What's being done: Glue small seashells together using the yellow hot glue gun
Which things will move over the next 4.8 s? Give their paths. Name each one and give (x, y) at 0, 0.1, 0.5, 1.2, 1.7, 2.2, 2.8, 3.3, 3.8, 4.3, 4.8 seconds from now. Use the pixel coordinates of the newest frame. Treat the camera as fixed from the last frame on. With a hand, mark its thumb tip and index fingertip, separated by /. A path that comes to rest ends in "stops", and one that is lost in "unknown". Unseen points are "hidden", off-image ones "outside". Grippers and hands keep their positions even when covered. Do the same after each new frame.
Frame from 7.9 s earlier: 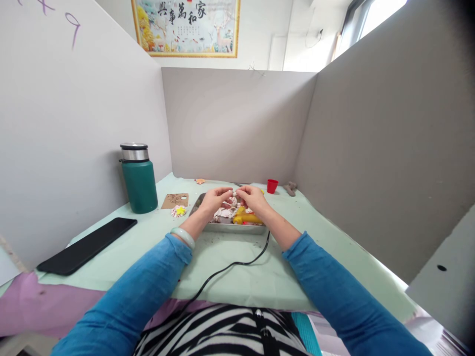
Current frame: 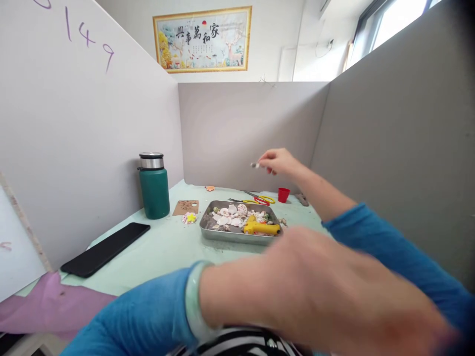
small gray and white seashell piece: (255, 165) (253, 170) (249, 192) (243, 202) (244, 207) (245, 207) stops
right hand: (262, 165)/(262, 165) (255, 181)/(254, 181) (251, 193)/(253, 195) (247, 203)/(244, 202) (246, 209)/(244, 208) (248, 210)/(246, 207) (250, 209)/(248, 210) (250, 209)/(250, 211) stops

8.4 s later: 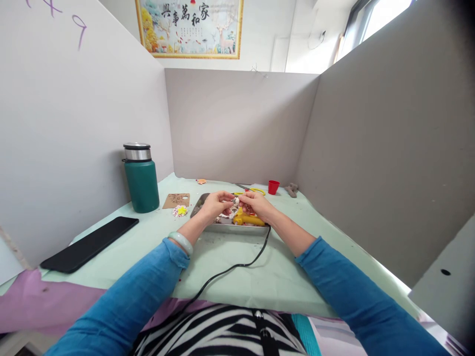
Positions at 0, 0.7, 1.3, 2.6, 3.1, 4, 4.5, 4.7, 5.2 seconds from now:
small gray and white seashell piece: (237, 200) (236, 199) (236, 199) (236, 199) (231, 198) (232, 199) (224, 198) stops
left hand: (236, 204)/(234, 199) (234, 199)/(234, 197) (236, 199)/(235, 199) (234, 200)/(234, 198) (231, 198)/(231, 200) (233, 202)/(233, 203) (223, 199)/(224, 201) (223, 202)/(225, 202) (226, 197)/(222, 199)
right hand: (238, 197)/(242, 203) (238, 197)/(241, 201) (238, 199)/(240, 203) (239, 197)/(241, 202) (240, 194)/(239, 198) (237, 200)/(235, 200) (235, 204)/(234, 206) (234, 206)/(235, 209) (247, 215)/(248, 209)

